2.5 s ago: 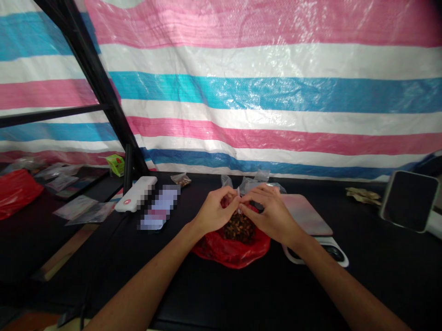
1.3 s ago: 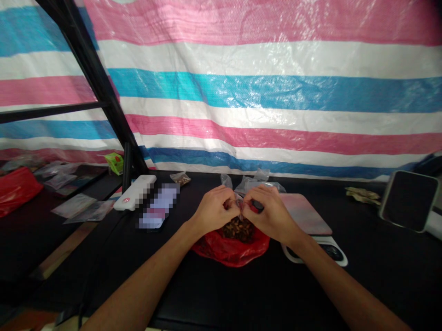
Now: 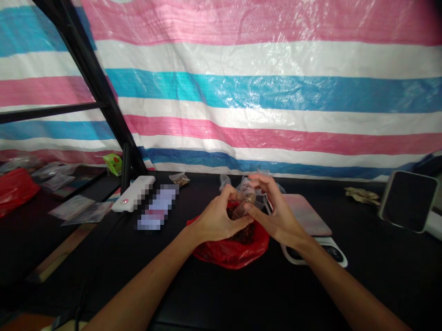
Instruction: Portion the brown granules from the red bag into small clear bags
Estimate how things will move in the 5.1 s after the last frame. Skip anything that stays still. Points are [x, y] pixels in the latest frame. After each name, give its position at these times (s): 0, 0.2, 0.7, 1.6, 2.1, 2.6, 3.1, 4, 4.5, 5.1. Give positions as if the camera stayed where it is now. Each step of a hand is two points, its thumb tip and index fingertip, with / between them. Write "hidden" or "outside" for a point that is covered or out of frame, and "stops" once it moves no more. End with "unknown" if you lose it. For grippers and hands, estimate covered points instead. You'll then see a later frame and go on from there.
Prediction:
small clear zip bag: [244, 195] [245, 196] [245, 194] [248, 187] stops
small clear zip bag: [179, 178] [179, 178] [179, 178] [194, 176] [217, 176] [234, 194] [237, 194] [239, 208] [240, 205] [243, 195]
left hand: [253, 218]/[239, 203] [256, 220]/[238, 203] [252, 211]/[233, 200] [208, 189]/[207, 183] [211, 185]/[213, 179] [226, 193]/[235, 189] [239, 200]/[233, 205] [240, 201]/[233, 209] [245, 201]/[238, 208] [236, 204]/[234, 211]
right hand: [246, 203]/[250, 179] [248, 200]/[252, 176] [251, 194]/[253, 179] [257, 187]/[261, 188] [258, 187]/[259, 177] [250, 195]/[247, 193] [241, 201]/[241, 202] [241, 207]/[240, 211] [243, 203]/[243, 208] [252, 192]/[247, 193]

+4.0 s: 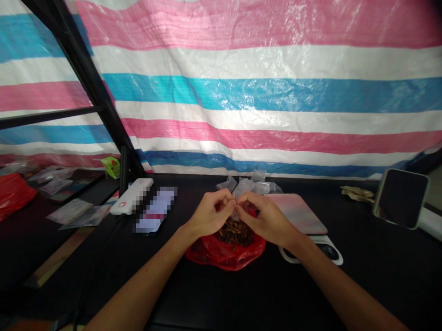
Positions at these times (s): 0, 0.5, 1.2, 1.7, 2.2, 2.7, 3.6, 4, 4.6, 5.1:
red plastic bag of brown granules: [228, 243] [228, 243] [228, 243] [228, 243] [228, 243] [228, 243] [228, 243] [228, 243] [229, 239] [231, 231]
small clear zip bag: [235, 208] [236, 205] [238, 195] [239, 196] [238, 194] [237, 192] [226, 185] stops
small empty clear bag: [227, 183] [227, 183] [227, 183] [227, 183] [227, 183] [227, 183] [213, 186] [213, 188] [205, 187] [205, 187]
left hand: [237, 202]/[230, 209] [241, 201]/[235, 208] [233, 205]/[231, 211] [227, 211]/[228, 208] unknown
right hand: [238, 207]/[237, 211] [240, 204]/[240, 208] [248, 192]/[244, 193] [239, 196]/[240, 180] [243, 195]/[247, 174] [249, 190]/[251, 188] [257, 197]/[251, 193] [263, 194]/[257, 195] [256, 206]/[241, 198] [256, 205]/[238, 191]

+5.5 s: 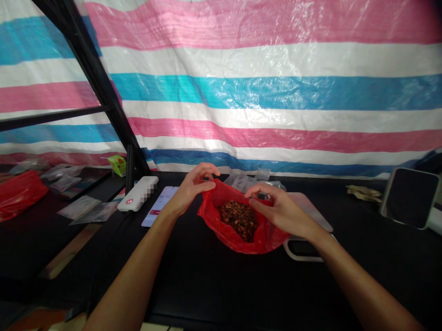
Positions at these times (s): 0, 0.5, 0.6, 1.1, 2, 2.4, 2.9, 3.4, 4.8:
red plastic bag of brown granules: [240, 219] [236, 232] [230, 230] [228, 232] stops
small clear zip bag: [252, 186] [252, 186] [252, 186] [259, 174] [250, 195] [249, 192] [243, 218] [236, 217] [238, 196]
small clear zip bag: [236, 178] [236, 178] [236, 178] [222, 181] [216, 184] [219, 199] [219, 194] [219, 200] [225, 196]
left hand: [216, 186]/[218, 174] [217, 231]/[238, 209] [211, 234]/[238, 208] [220, 180]/[228, 177] [229, 192]/[226, 176] [224, 210]/[229, 195] [222, 203]/[230, 189] [223, 211]/[230, 196] [235, 207]/[237, 193]
right hand: [252, 200]/[247, 201] [257, 215]/[238, 213] [255, 201]/[243, 199] [266, 181]/[261, 176] [265, 204]/[251, 194] [263, 194]/[253, 179] [249, 228]/[233, 221] [246, 224]/[225, 210] [241, 202]/[238, 189]

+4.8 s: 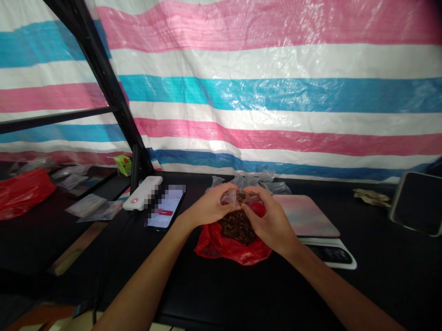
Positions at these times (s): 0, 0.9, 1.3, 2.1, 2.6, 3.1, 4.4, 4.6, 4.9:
small clear zip bag: [246, 198] [246, 197] [253, 189] [253, 211] [244, 212] [241, 212] [240, 204] stops
small clear zip bag: [229, 198] [234, 199] [233, 193] [225, 197] [222, 194] [222, 192] [231, 202] stops
left hand: [239, 209]/[242, 195] [250, 212]/[249, 197] [245, 200]/[244, 188] [233, 205]/[235, 192] [234, 201]/[233, 192] [233, 200]/[234, 195] [240, 211]/[242, 204] [245, 214]/[246, 203] [247, 214]/[247, 199]
right hand: [245, 204]/[243, 191] [249, 200]/[245, 190] [258, 195]/[256, 185] [260, 215]/[247, 209] [252, 215]/[241, 209] [244, 217]/[239, 208] [243, 210]/[233, 197] [241, 210]/[234, 197] [244, 208]/[238, 204]

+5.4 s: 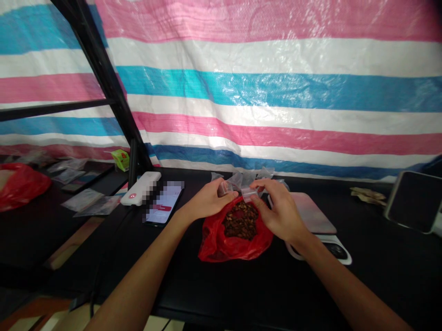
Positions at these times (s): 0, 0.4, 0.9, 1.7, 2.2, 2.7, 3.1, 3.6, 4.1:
red plastic bag of brown granules: [236, 231] [237, 227] [234, 227] [239, 226] [238, 231] [235, 227] [238, 225] [238, 226] [238, 221]
small clear zip bag: [249, 194] [252, 194] [251, 207] [244, 210] [240, 211] [241, 207] [243, 209] [252, 209] [245, 206]
small clear zip bag: [225, 188] [223, 190] [222, 192] [221, 189] [218, 193] [219, 188] [220, 186] [217, 196] [216, 187]
left hand: [238, 195]/[230, 195] [227, 200]/[227, 198] [229, 203]/[227, 201] [233, 197]/[226, 199] [228, 209]/[229, 208] [230, 202]/[226, 202] [232, 196]/[229, 196] [232, 207]/[230, 206] [231, 195]/[230, 193]
right hand: [253, 195]/[250, 188] [254, 195]/[250, 191] [253, 208]/[243, 207] [249, 214]/[236, 209] [246, 214]/[235, 210] [244, 213]/[235, 206] [249, 213]/[235, 208] [259, 213]/[242, 206] [249, 211]/[237, 204]

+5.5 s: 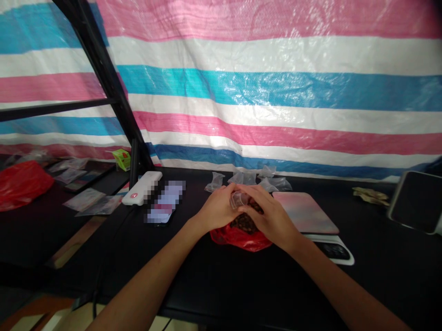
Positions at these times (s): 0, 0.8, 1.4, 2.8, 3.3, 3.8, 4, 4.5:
red plastic bag of brown granules: [241, 230] [241, 230] [241, 230] hidden [245, 218] stops
small clear zip bag: [241, 198] [240, 203] [253, 188] [250, 207] [251, 207] [249, 206] [249, 204] [246, 199]
small clear zip bag: [233, 200] [234, 202] [235, 191] hidden [221, 189] [223, 189] [222, 188] [219, 182]
left hand: [247, 207]/[244, 199] [246, 207]/[247, 199] [249, 195]/[243, 191] unknown
right hand: [244, 205]/[236, 187] [245, 205]/[233, 196] [257, 195]/[257, 191] [251, 210]/[239, 203] [254, 208]/[241, 202] [250, 208]/[241, 200] [253, 208]/[242, 200] [251, 204]/[243, 196]

